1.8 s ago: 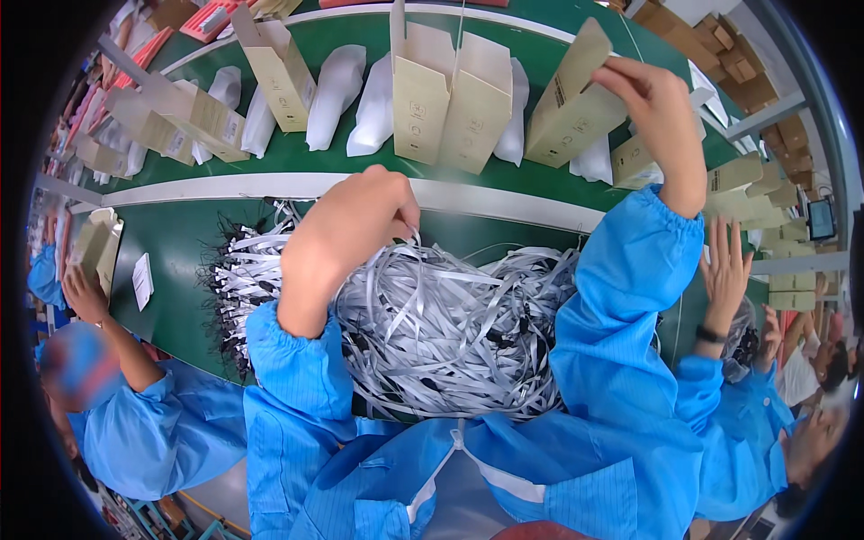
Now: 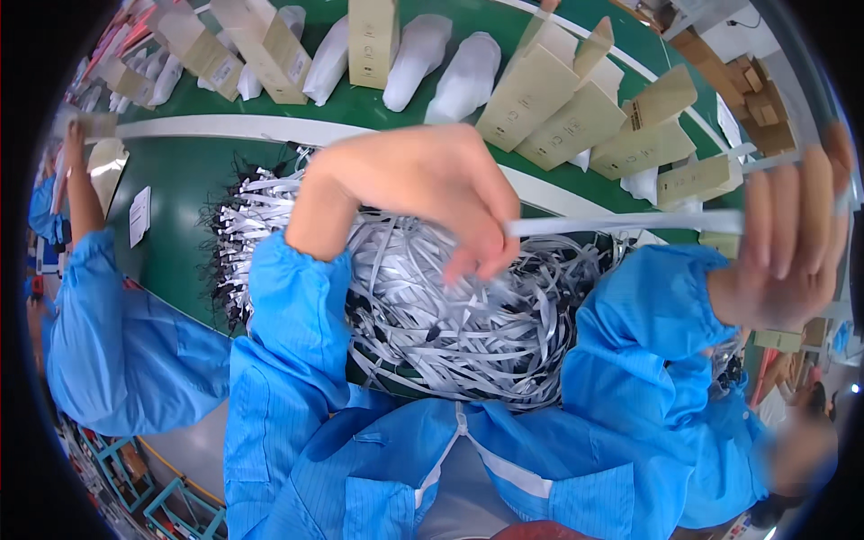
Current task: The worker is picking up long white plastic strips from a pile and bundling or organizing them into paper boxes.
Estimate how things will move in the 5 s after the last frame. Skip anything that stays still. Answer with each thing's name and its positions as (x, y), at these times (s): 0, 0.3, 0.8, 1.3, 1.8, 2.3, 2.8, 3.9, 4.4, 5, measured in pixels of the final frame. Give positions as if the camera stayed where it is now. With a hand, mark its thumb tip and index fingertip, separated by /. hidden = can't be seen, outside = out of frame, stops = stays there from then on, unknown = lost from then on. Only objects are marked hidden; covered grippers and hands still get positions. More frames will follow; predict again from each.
white lanyard strap: (621, 223) (622, 183) (525, 104) (573, 105) (610, 109) (489, 56) (484, 121) hidden hidden hidden
white lanyard strap: hidden hidden hidden hidden hidden hidden hidden (509, 145) (516, 48) (700, 192)
left hand: (501, 262)/(484, 274) (487, 175)/(483, 205) (559, 46)/(535, 18) (577, 179)/(550, 155) (584, 195)/(544, 183) (388, 13)/(477, 15) (436, 8)/(497, 54) (488, 85)/(497, 75) (285, 55)/(283, 42) (541, 240)/(552, 222)

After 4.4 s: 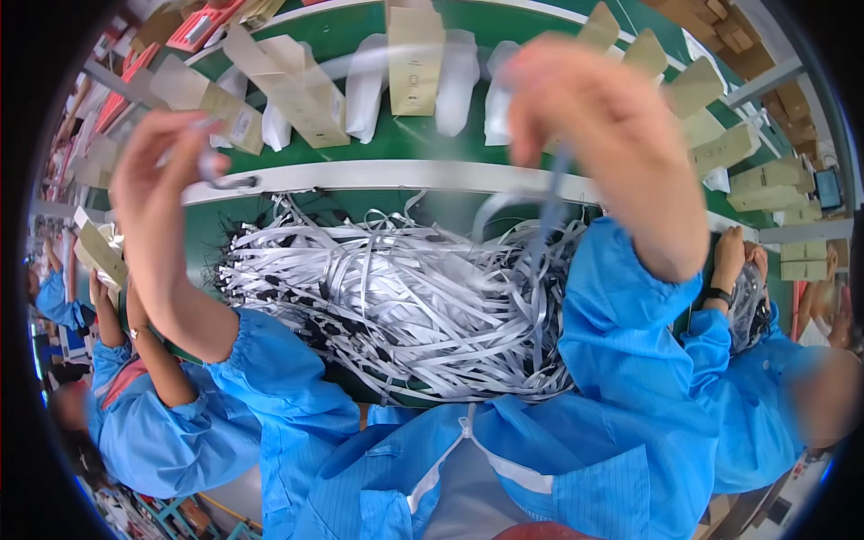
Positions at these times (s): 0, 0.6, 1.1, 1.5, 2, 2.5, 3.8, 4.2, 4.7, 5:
white lanyard strap: (391, 57) (633, 165) (381, 136) (565, 29) (678, 53) hidden hidden hidden hidden hidden
open beige paper box: (594, 32) (594, 32) (594, 32) (594, 32) (594, 32) (594, 32) (711, 146) (675, 137) (690, 181) (692, 190)
left hand: (204, 140)/(200, 127) (467, 251)/(479, 226) (289, 88)/(306, 6) (455, 126)/(440, 69) (503, 212)/(501, 207) (508, 210)/(510, 201) (579, 187)/(563, 135) (623, 191)/(607, 125) (655, 196)/(670, 130) (658, 203)/(676, 142)
right hand: (471, 142)/(470, 147) (829, 141)/(789, 60) (358, 199)/(369, 154) outside/(509, 6) (673, 38)/(684, 48) (678, 58)/(663, 73) (702, 117)/(690, 94) (668, 160)/(672, 151) (688, 231)/(688, 212) (690, 250)/(690, 226)

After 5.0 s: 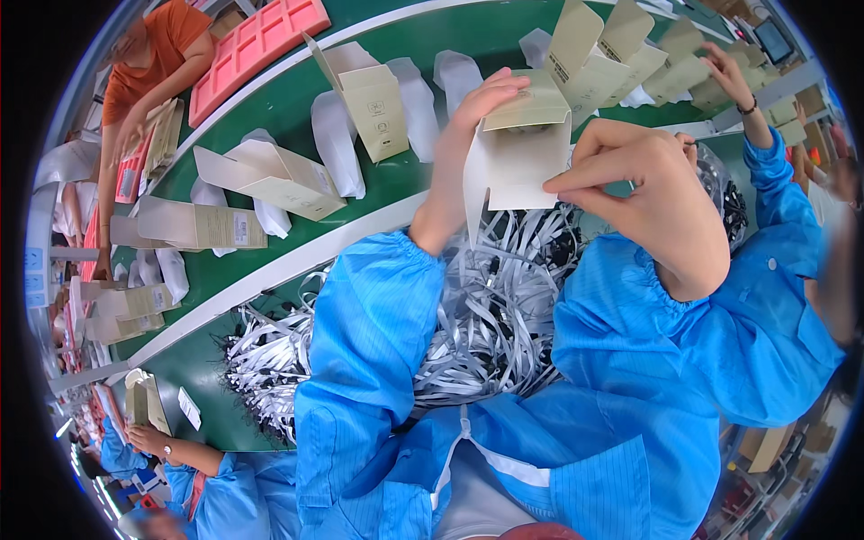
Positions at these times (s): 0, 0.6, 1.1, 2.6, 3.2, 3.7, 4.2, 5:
open beige paper box: (524, 146) (538, 105) (547, 94) (547, 94) (547, 94) hidden hidden hidden
white lanyard strap: hidden hidden (475, 212) (209, 300) (456, 120) (335, 93) (309, 181) (285, 213)
left hand: (536, 160)/(511, 91) (477, 177)/(462, 144) (456, 162)/(450, 165) (104, 301)/(78, 289) (489, 236)/(483, 173) (259, 101)/(313, 135) (223, 135)/(320, 178) (190, 226)/(271, 140)
right hand: (575, 201)/(557, 179) (570, 93)/(579, 98) (584, 67)/(588, 38) (377, 289)/(377, 276) (475, 66)/(465, 74) (421, 71)/(419, 63) (311, 194)/(290, 143) (295, 229)/(231, 159)

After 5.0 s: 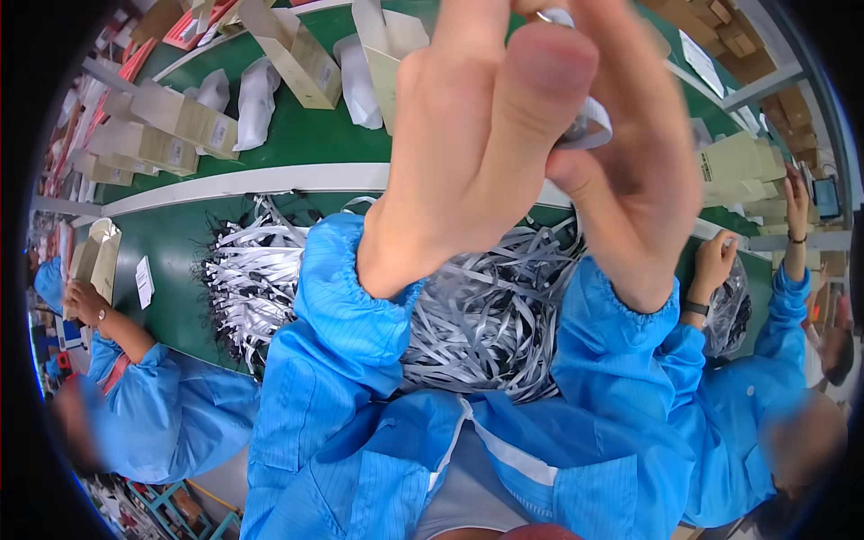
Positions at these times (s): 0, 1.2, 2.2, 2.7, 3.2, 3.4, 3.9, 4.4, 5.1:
white lanyard strap: (583, 119) (723, 72) hidden hidden hidden hidden hidden hidden hidden
white lanyard strap: hidden hidden (613, 126) (519, 119) (514, 125) (564, 133) (544, 65) (570, 102) (720, 114)
left hand: (555, 26)/(562, 42) (496, 171)/(511, 157) (576, 149)/(588, 92) (495, 72)/(541, 68) (390, 131)/(370, 7) (588, 230)/(581, 16) outside/(566, 5) (532, 20)/(563, 46) (495, 235)/(492, 213)
right hand: (532, 136)/(594, 29) (764, 87)/(768, 78) (643, 136)/(616, 142) (729, 206)/(635, 51) (608, 145)/(586, 160) (604, 136)/(587, 141) (609, 130)/(597, 109) (563, 111)/(552, 68) (759, 127)/(761, 119)

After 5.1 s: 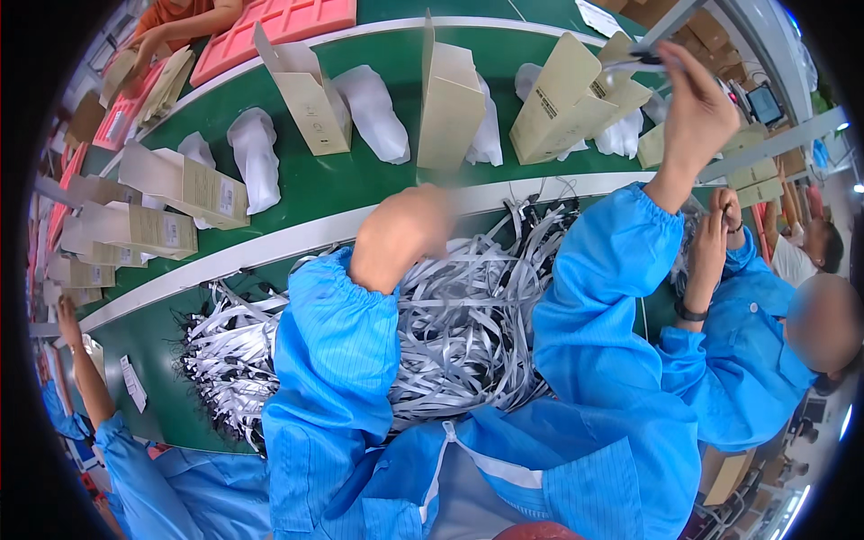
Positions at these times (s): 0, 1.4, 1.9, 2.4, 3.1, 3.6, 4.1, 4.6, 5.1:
white lanyard strap: hidden (450, 92) (537, 146) (456, 115) (528, 85) (641, 60) hidden hidden hidden
white lanyard strap: hidden hidden hidden hidden hidden hidden hidden (444, 116) (553, 135)
left hand: (441, 252)/(432, 232) (220, 117)/(227, 114) (505, 179)/(505, 165) (483, 112)/(476, 74) (486, 78)/(468, 58) (434, 262)/(443, 228) (432, 245)/(435, 227) (415, 79)/(411, 40) (514, 208)/(532, 170)
right hand: (676, 60)/(675, 51) (537, 88)/(523, 75) (668, 36)/(638, 31) (437, 190)/(410, 162) (576, 28)/(528, 42) (695, 52)/(645, 41) (543, 65)/(557, 46) (451, 206)/(416, 158) (563, 24)/(562, 43)

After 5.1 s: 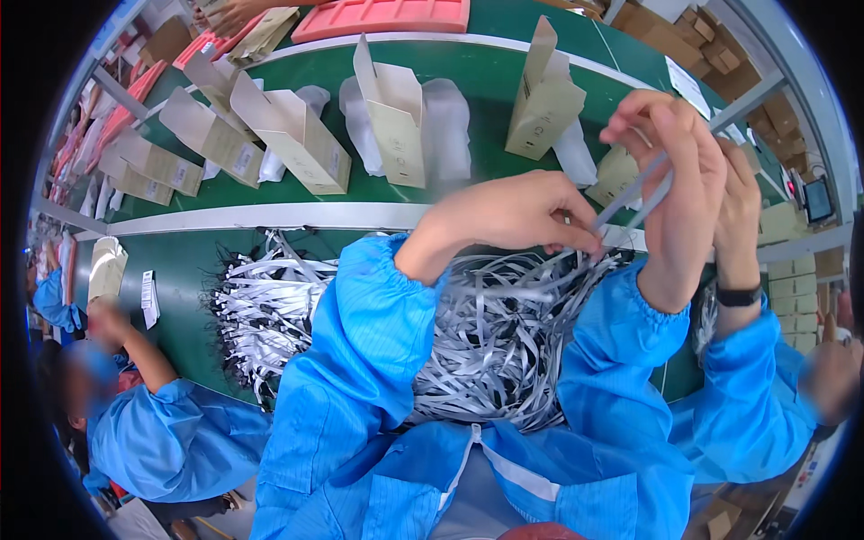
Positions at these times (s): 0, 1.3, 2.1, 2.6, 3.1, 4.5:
white lanyard strap: (637, 192) (618, 93) (654, 57) hidden hidden hidden
left hand: (586, 246)/(607, 217) (557, 102)/(555, 106) (553, 246)/(524, 229) (552, 241)/(533, 217) (535, 238)/(552, 224) (557, 283)/(559, 280)
right hand: (670, 104)/(665, 119) (671, 79)/(618, 75) (717, 29)/(693, 34) (624, 57)/(611, 64) (733, 88)/(688, 65) (769, 161)/(756, 139)

